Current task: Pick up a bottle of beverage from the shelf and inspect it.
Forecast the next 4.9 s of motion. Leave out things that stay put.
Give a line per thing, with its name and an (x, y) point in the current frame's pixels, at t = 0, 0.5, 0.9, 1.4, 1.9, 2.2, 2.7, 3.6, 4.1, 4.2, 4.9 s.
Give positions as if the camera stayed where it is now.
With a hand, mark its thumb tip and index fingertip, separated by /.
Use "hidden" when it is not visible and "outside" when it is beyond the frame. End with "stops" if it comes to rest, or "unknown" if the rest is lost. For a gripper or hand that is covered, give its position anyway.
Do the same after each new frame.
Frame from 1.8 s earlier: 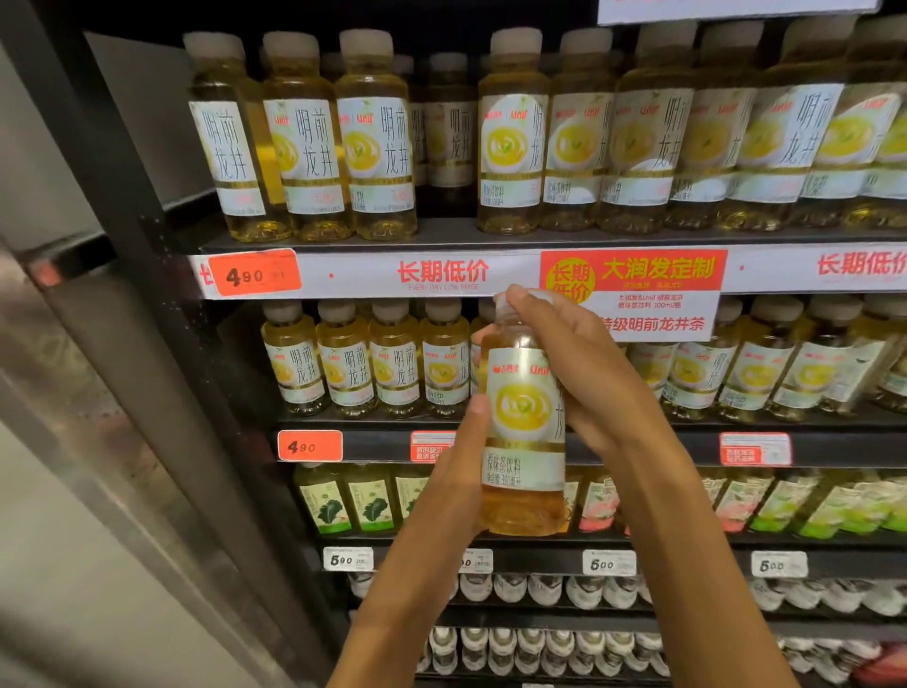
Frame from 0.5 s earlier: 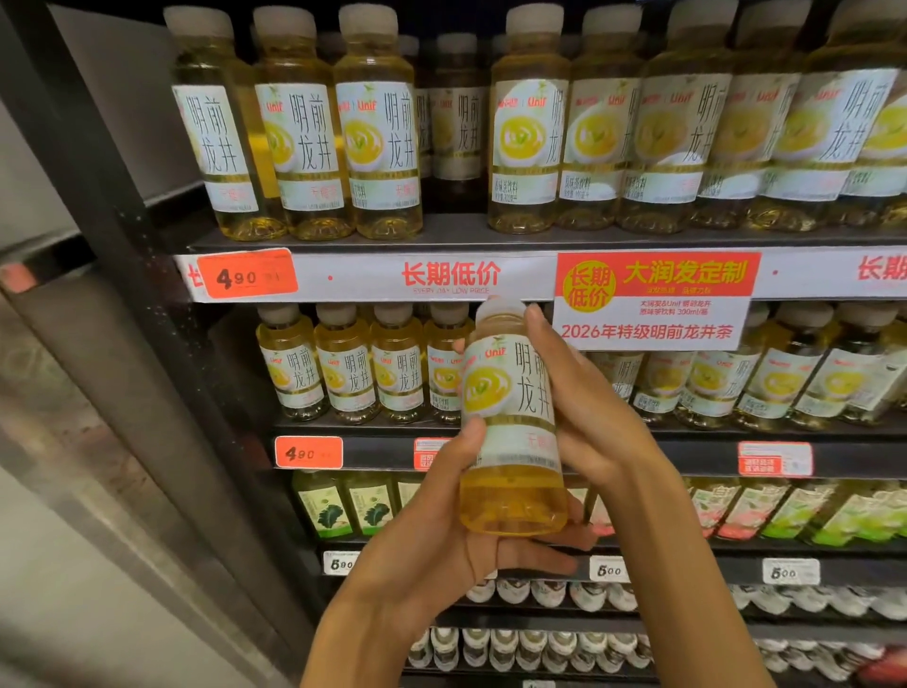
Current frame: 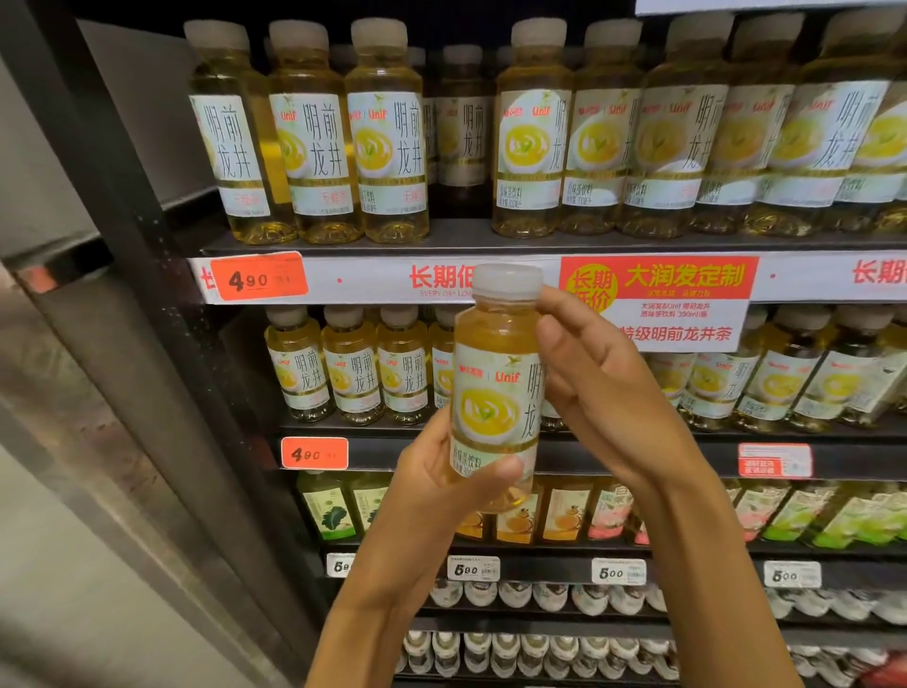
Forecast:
yellow tea bottle with white cap: (497, 390) (501, 413) (502, 428) (524, 408) (514, 385) (516, 404) (505, 408) (521, 284) (487, 163) (480, 151) (464, 138)
left hand: (529, 457)/(514, 386) (532, 472)/(498, 370) (538, 502)/(514, 413) (479, 427)/(523, 417) (478, 392)/(530, 390) (474, 393)/(566, 422) (458, 397)/(573, 446) (488, 299)/(519, 288) (500, 243)/(449, 166) (493, 238)/(438, 164) (489, 213)/(429, 152)
right hand: (529, 320)/(502, 284) (558, 384)/(511, 310) (545, 379)/(493, 310) (561, 276)/(524, 266) (538, 253)/(505, 244) (536, 252)/(496, 246) (513, 259)/(468, 242) (551, 154)/(520, 105) (493, 48)/outside (482, 45)/outside (465, 96)/(486, 2)

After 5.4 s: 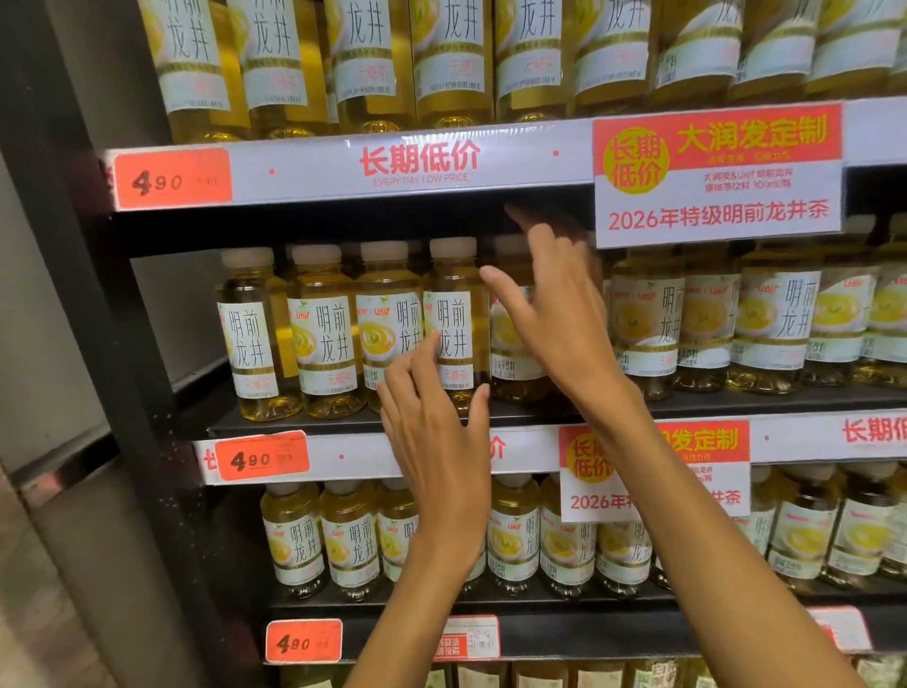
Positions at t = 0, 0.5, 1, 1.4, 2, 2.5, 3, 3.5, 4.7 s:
yellow tea bottle with white cap: (512, 329) (539, 319) (583, 346) (588, 440) (570, 594) (549, 610) (539, 634) (544, 647) (552, 638)
left hand: (483, 387)/(435, 335) (505, 403)/(468, 347) (567, 422)/(517, 346) (596, 494)/(544, 402) (556, 648)/(545, 565) (508, 593)/(531, 557) (473, 581)/(533, 568) (496, 566)/(597, 640) (506, 599)/(547, 577)
right hand: (486, 265)/(510, 231) (511, 310)/(540, 238) (559, 347)/(627, 280) (556, 382)/(613, 297) (542, 439)/(511, 432) (528, 460)/(507, 451) (513, 462)/(500, 477) (529, 462)/(498, 474) (542, 476)/(503, 468)

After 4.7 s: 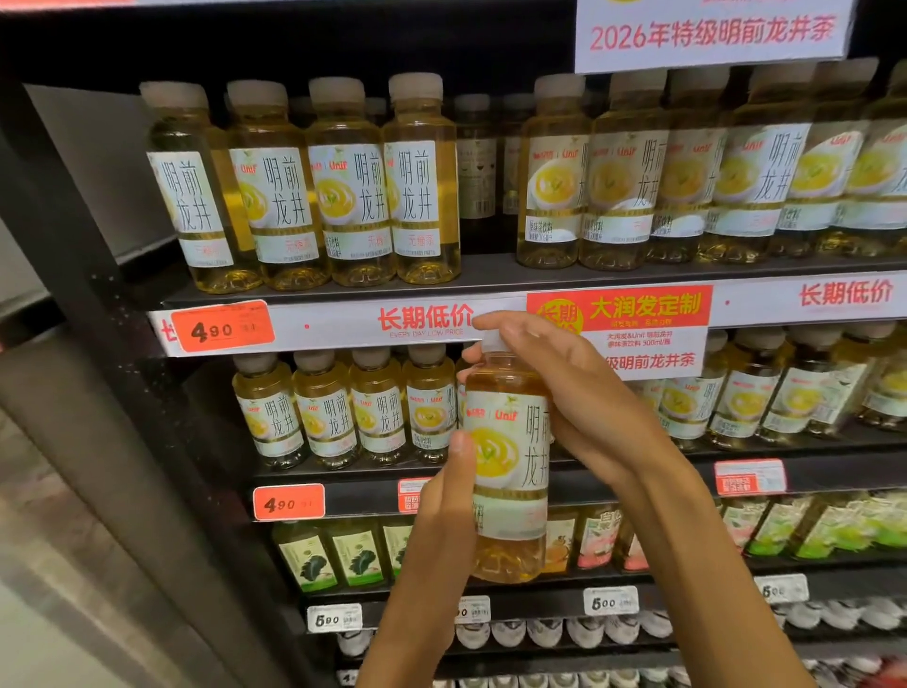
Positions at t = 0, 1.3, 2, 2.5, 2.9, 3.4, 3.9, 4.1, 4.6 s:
yellow tea bottle with white cap: (506, 454) (497, 410) (502, 376) (517, 259) (501, 190) (494, 187) (494, 180) stops
left hand: (466, 429)/(509, 429) (514, 470)/(530, 430) (544, 447)/(506, 380) (550, 334)/(489, 284) (529, 251)/(472, 227) (531, 247)/(451, 207) (514, 263)/(456, 205) (506, 255)/(460, 205) (500, 253)/(482, 203)
right hand: (505, 325)/(469, 324) (496, 278)/(462, 276) (487, 365)/(487, 278) (555, 150)/(547, 128) (520, 108)/(533, 56) (500, 102)/(514, 50) (487, 116)/(508, 61) (503, 162)/(526, 92) (543, 120)/(550, 155)

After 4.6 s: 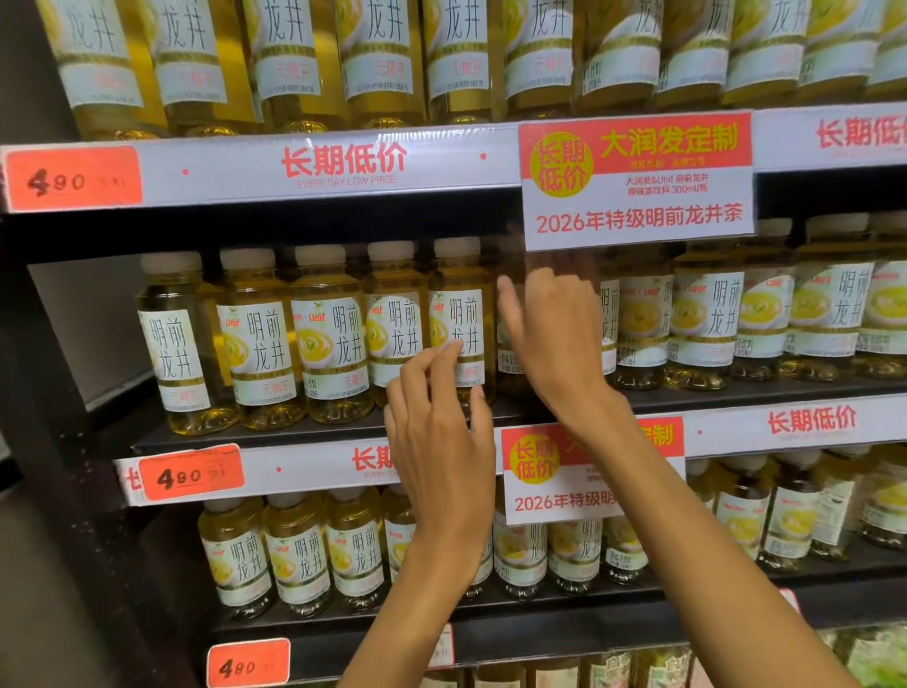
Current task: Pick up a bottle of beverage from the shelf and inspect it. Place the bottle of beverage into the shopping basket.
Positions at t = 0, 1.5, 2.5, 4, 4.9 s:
yellow tea bottle with white cap: hidden (595, 405) outside hidden hidden
left hand: (474, 390)/(454, 345) (615, 475)/(560, 374) outside unknown
right hand: (506, 273)/(515, 301) (606, 365)/(646, 284) outside unknown

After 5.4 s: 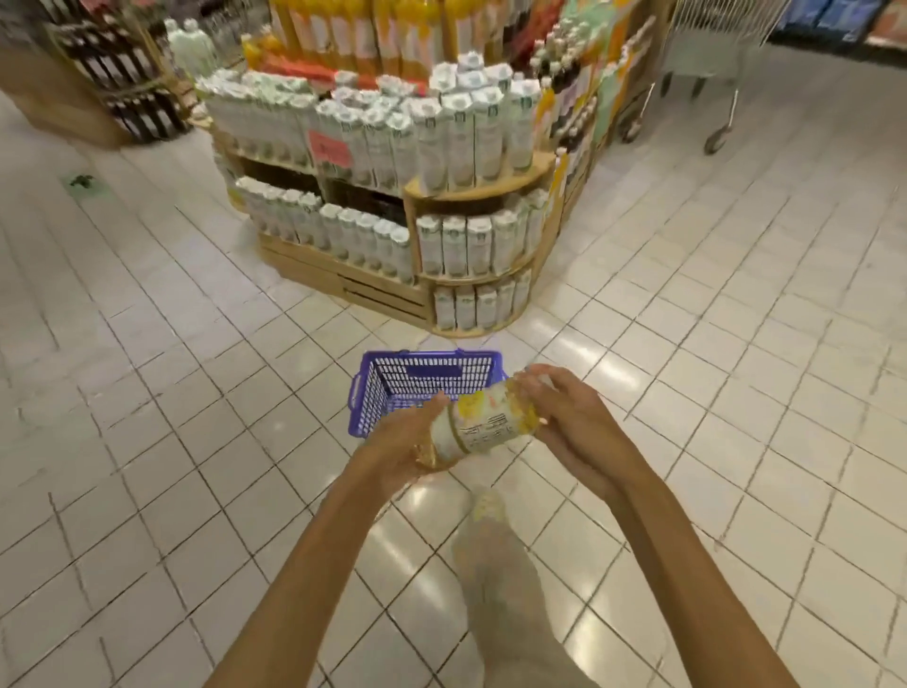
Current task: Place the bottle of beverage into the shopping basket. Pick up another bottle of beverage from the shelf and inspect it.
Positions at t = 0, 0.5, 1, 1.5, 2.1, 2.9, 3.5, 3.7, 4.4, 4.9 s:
yellow tea bottle with white cap: (479, 423) (448, 302) (462, 393) (467, 409) (469, 303) hidden hidden hidden hidden hidden
left hand: (447, 399)/(461, 406) (426, 319)/(431, 324) (449, 411)/(455, 410) (458, 423)/(462, 425) (446, 294)/(455, 298) outside outside unknown
right hand: (525, 381)/(517, 375) (446, 298)/(452, 287) (458, 402)/(464, 396) (463, 421)/(467, 409) (519, 313)/(512, 303) outside unknown

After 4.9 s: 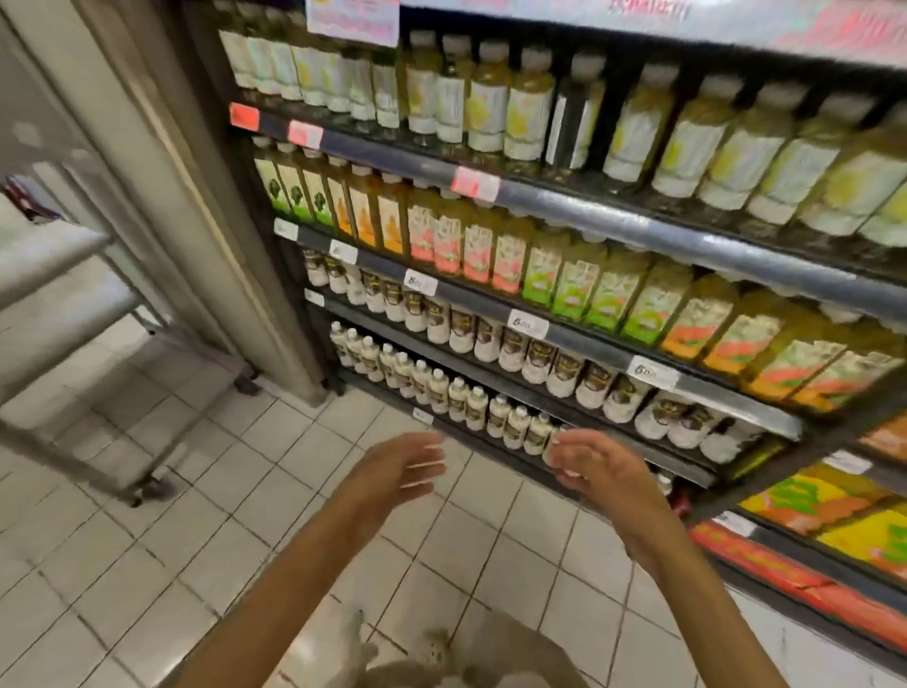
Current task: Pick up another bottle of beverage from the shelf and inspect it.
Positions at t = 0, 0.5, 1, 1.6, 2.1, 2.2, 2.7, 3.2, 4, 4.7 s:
yellow tea bottle with white cap: hidden outside outside outside outside outside (323, 24) (333, 33) (317, 35) (317, 40)
left hand: (424, 440)/(445, 438) (454, 8)/outside outside outside outside outside (292, 26)/(340, 47) (304, 33)/(350, 48) (293, 27)/(352, 63) (301, 38)/(344, 68)
right hand: (559, 450)/(550, 439) (573, 22)/outside outside outside outside outside outside outside outside outside

